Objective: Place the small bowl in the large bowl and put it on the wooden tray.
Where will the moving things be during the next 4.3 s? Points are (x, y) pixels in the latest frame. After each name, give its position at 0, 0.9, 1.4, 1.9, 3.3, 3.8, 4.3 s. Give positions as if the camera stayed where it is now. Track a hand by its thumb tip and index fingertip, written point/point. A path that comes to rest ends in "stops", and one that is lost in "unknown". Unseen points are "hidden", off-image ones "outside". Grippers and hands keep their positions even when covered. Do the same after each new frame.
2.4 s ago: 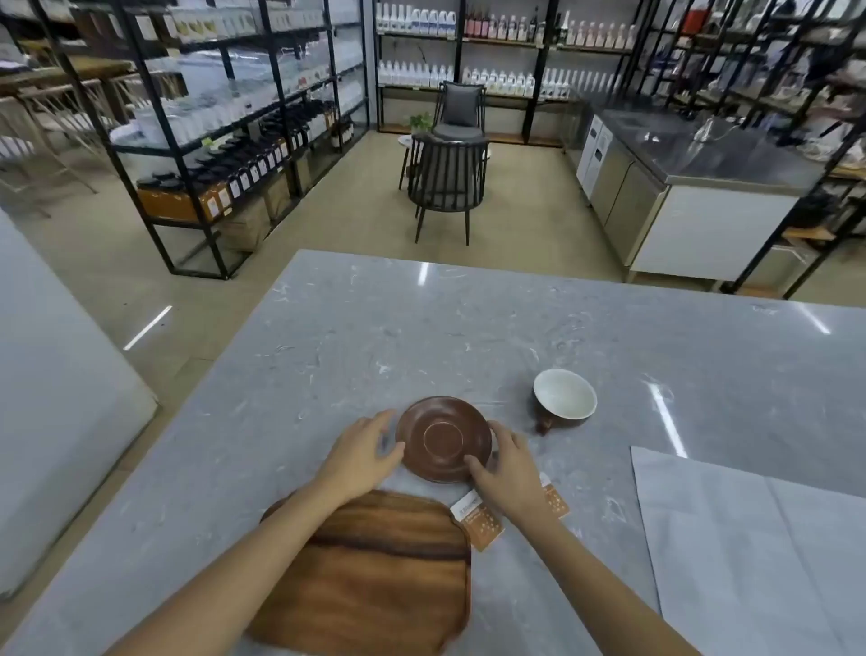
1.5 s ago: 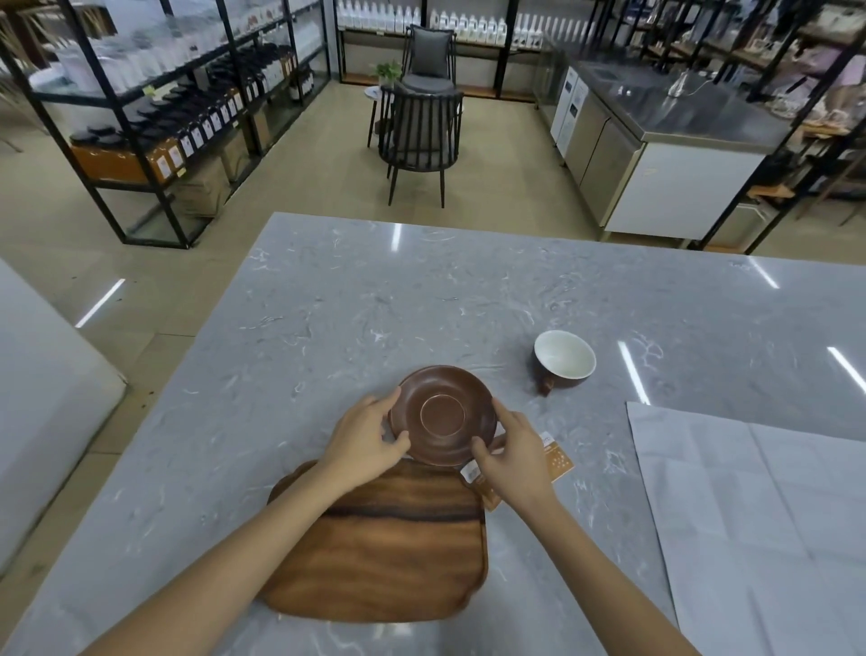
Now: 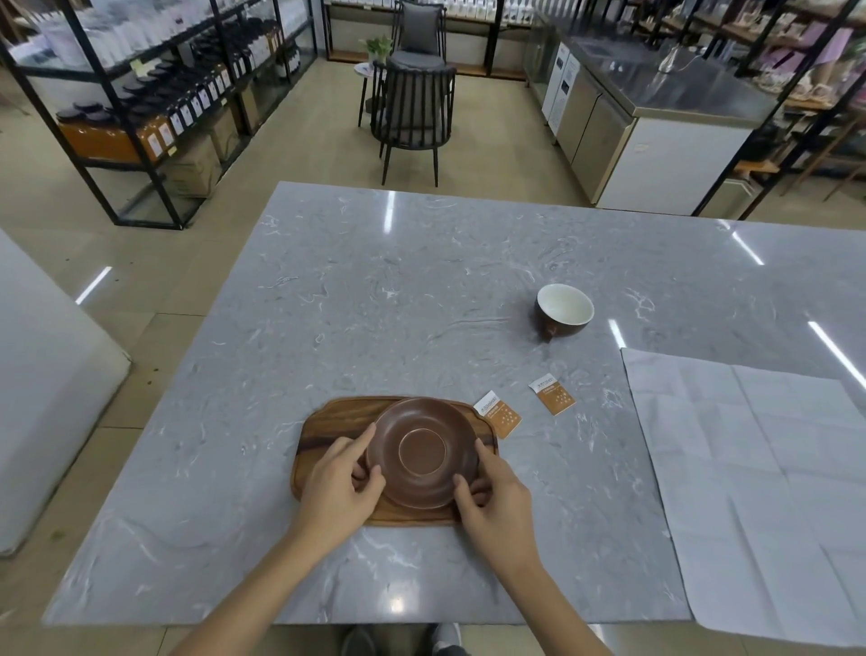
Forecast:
brown cup with white interior: (563, 310) (563, 310) (563, 310) (565, 306) (506, 325) (450, 388) (428, 427)
left hand: (380, 469)/(374, 416) (421, 372)/(425, 351) (522, 319)/(515, 294) (556, 316)/(560, 287) (498, 352)/(495, 287) (442, 423)/(437, 349) (420, 459)/(415, 390)
right hand: (456, 480)/(470, 437) (538, 397)/(536, 385) (565, 342)/(559, 343) (549, 326)/(532, 332) (500, 368)/(482, 379) (450, 440)/(427, 455) (426, 478)/(405, 490)

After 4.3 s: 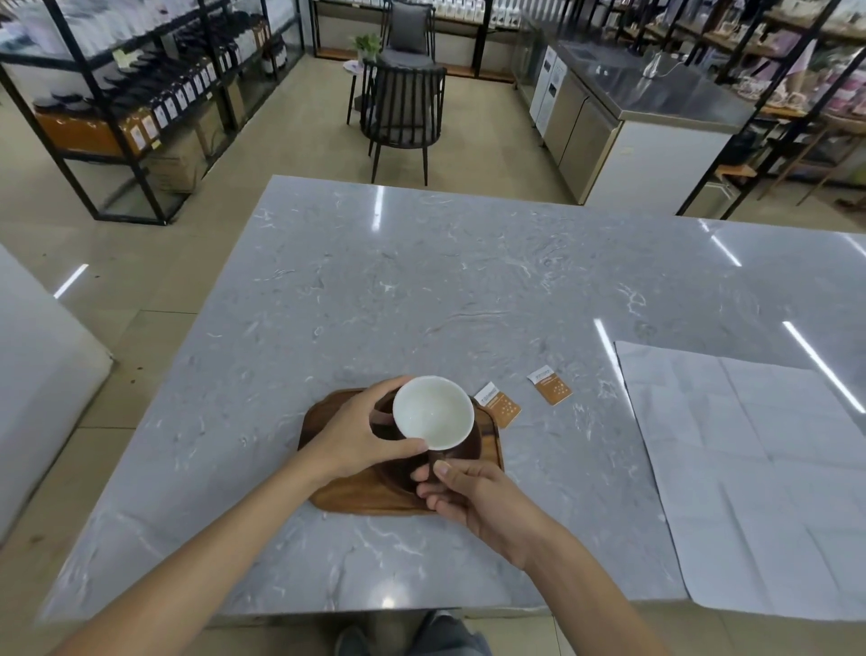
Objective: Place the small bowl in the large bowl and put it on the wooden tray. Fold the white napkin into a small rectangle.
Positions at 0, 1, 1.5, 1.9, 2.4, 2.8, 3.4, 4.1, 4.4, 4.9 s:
brown cup with white interior: (433, 415) (429, 426) (430, 426) (431, 426) (418, 429) stops
white napkin: (760, 467) (760, 467) (760, 467) (760, 467) (760, 467) (760, 467) (760, 467) (720, 439) (771, 409) (817, 355)
left hand: (427, 446)/(421, 378) (407, 455)/(389, 392) (404, 451)/(394, 397) (405, 454)/(394, 401) (468, 447)/(455, 402) (556, 501)/(565, 486) (727, 621)/(735, 583) (712, 467)/(707, 472) (794, 373)/(818, 390) outside/(785, 231)
right hand: (433, 465)/(412, 477) (471, 423)/(472, 405) (469, 427)/(462, 406) (470, 426)/(462, 406) (548, 446)/(541, 422) (592, 484)/(581, 473) (765, 581)/(747, 555) outside outside outside

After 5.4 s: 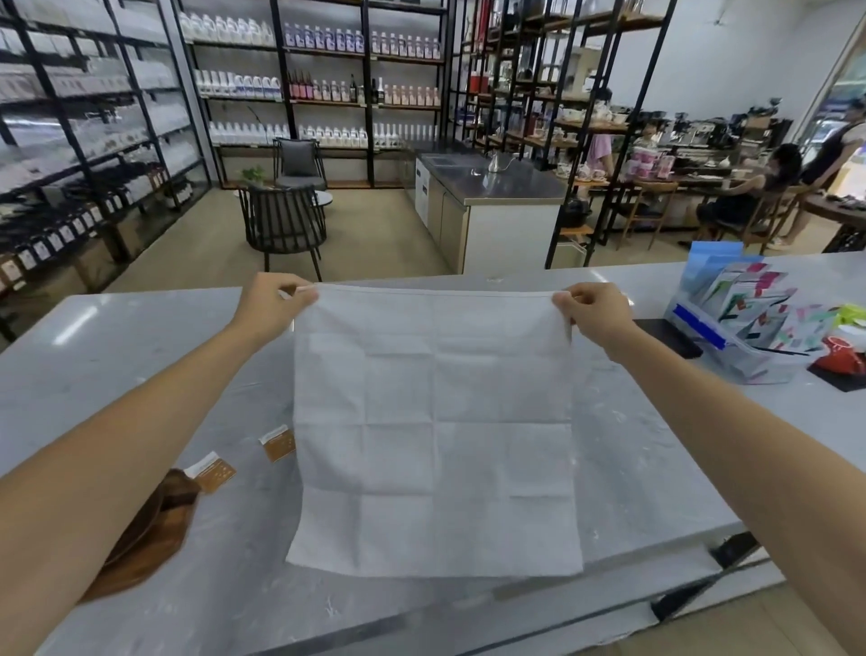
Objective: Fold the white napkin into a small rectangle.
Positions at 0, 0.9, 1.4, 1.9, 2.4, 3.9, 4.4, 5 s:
white napkin: (434, 426) (433, 470) (434, 471) (433, 470) (435, 474) (436, 475) (431, 476) (427, 468)
left hand: (315, 291)/(317, 294) (298, 502)/(314, 494) (297, 512)/(310, 503) (296, 538)/(308, 528) (302, 544)/(311, 530) (364, 444)/(358, 415) (385, 405)/(388, 389) (517, 514)/(526, 495)
right hand: (559, 292)/(556, 300) (573, 486)/(562, 477) (565, 497)/(559, 492) (567, 522)/(560, 511) (574, 532)/(564, 517) (517, 435)/(518, 413) (555, 468)/(548, 458) (567, 483)/(553, 460)

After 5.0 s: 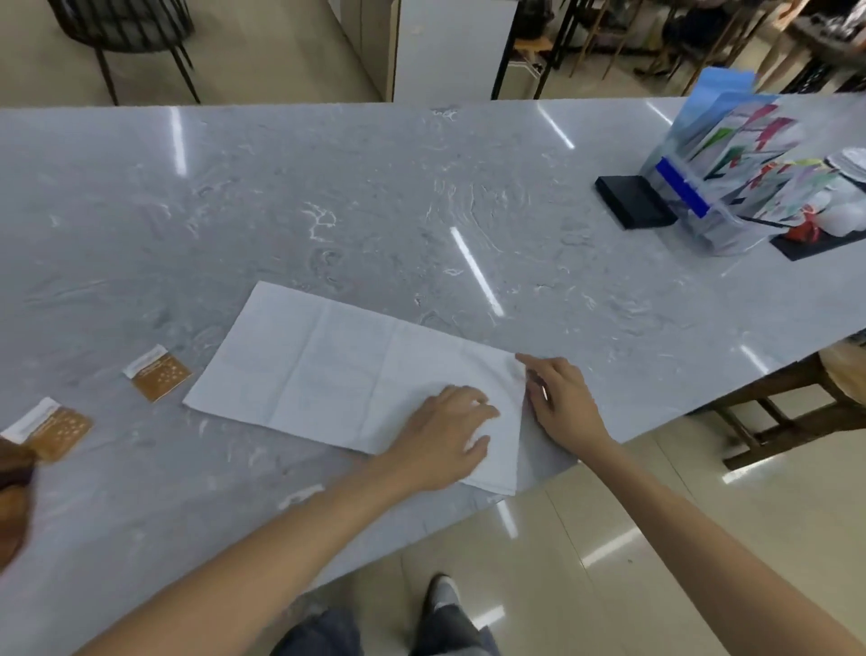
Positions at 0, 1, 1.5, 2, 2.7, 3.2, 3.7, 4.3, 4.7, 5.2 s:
white napkin: (372, 383) (414, 393) (525, 351) (495, 301) (368, 332) (395, 374) (384, 375) stops
left hand: (486, 438)/(494, 412) (491, 457)/(503, 443) (432, 363)/(443, 348) outside (226, 260)/(231, 259) (337, 429)/(352, 414) (359, 478)/(368, 464) (366, 471)/(362, 458) (357, 488)/(358, 465) (354, 485)/(358, 462)
right hand: (535, 386)/(521, 361) (527, 412)/(506, 372) (592, 251)/(587, 256) outside (375, 184)/(378, 189) (458, 323)/(449, 321) (469, 380)/(463, 379) (475, 376)/(462, 372) (476, 384)/(464, 381) (470, 372)/(461, 369)

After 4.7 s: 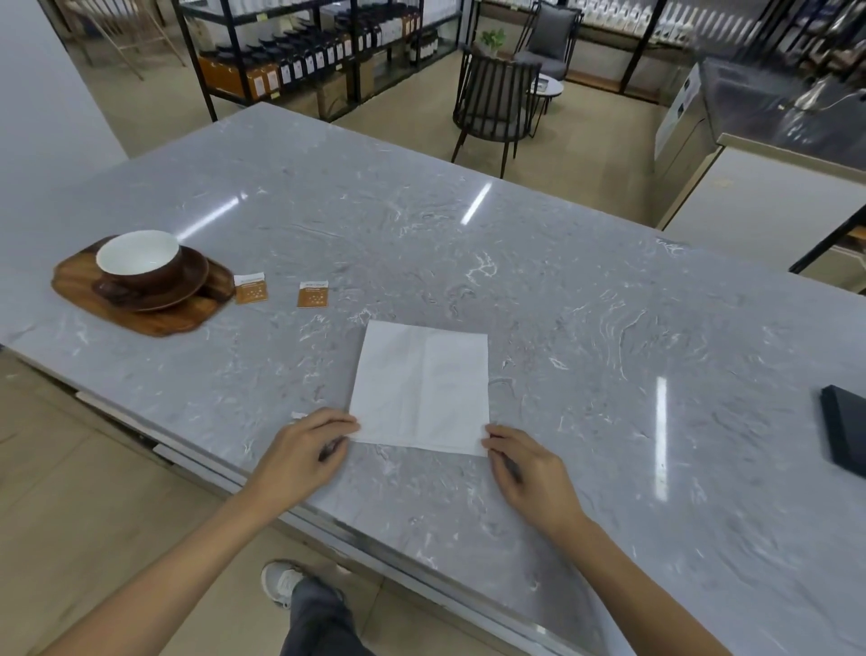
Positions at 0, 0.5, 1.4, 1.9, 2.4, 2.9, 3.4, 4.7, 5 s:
white napkin: (421, 385) (422, 384) (418, 388) (426, 389) (422, 391) (419, 395) (419, 373) (392, 353) (406, 367)
left hand: (343, 447)/(357, 431) (343, 443)/(357, 428) (417, 354)/(421, 327) (406, 353)/(399, 320) (421, 337)/(424, 320) (470, 352)/(492, 339) (461, 315)/(466, 312) (346, 333)/(351, 328) (372, 325)/(376, 318)
right hand: (496, 460)/(486, 447) (497, 443)/(490, 434) (427, 364)/(433, 335) (469, 355)/(487, 332) (473, 425)/(499, 418) (462, 435)/(482, 455) (478, 415)/(477, 415) (456, 399)/(461, 378) (472, 372)/(485, 358)

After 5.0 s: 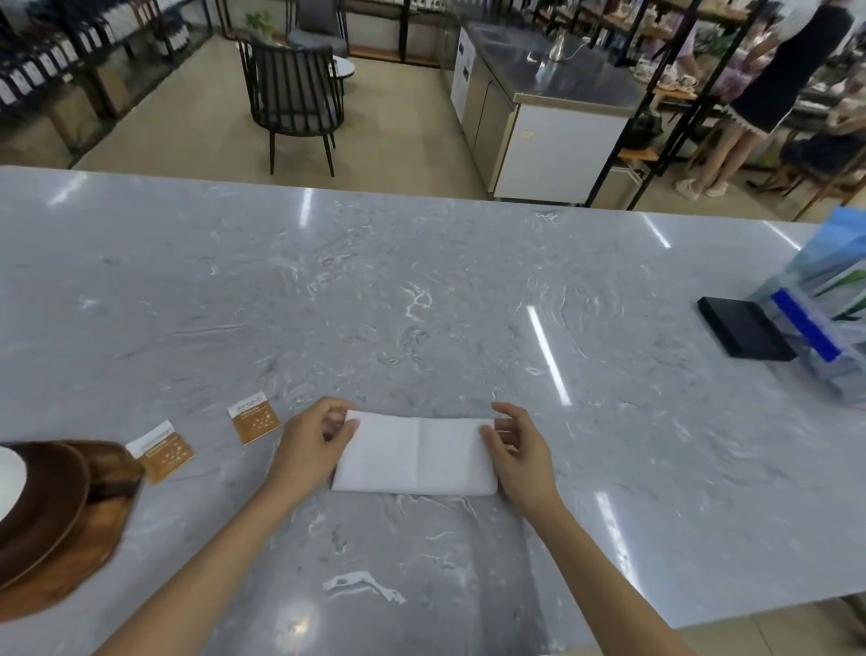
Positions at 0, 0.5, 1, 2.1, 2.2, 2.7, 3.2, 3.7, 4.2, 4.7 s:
white napkin: (417, 454) (412, 449) (415, 450) (442, 467) (444, 466) (452, 465) (461, 467) (469, 460) stops
left hand: (353, 425)/(352, 414) (345, 419)/(342, 419) (399, 444)/(388, 399) (365, 495)/(395, 475) (365, 504)/(396, 486) (396, 529)/(414, 499) (423, 503)/(434, 489) (429, 478)/(425, 478) (440, 449)/(431, 436) (463, 450)/(469, 406)
right hand: (487, 427)/(491, 407) (481, 421)/(491, 406) (443, 437)/(454, 401) (434, 542)/(444, 523) (434, 559)/(441, 538) (460, 554)/(465, 553) (484, 535)/(494, 489) (501, 495)/(490, 500) (506, 470)/(514, 466) (483, 457)/(500, 418)

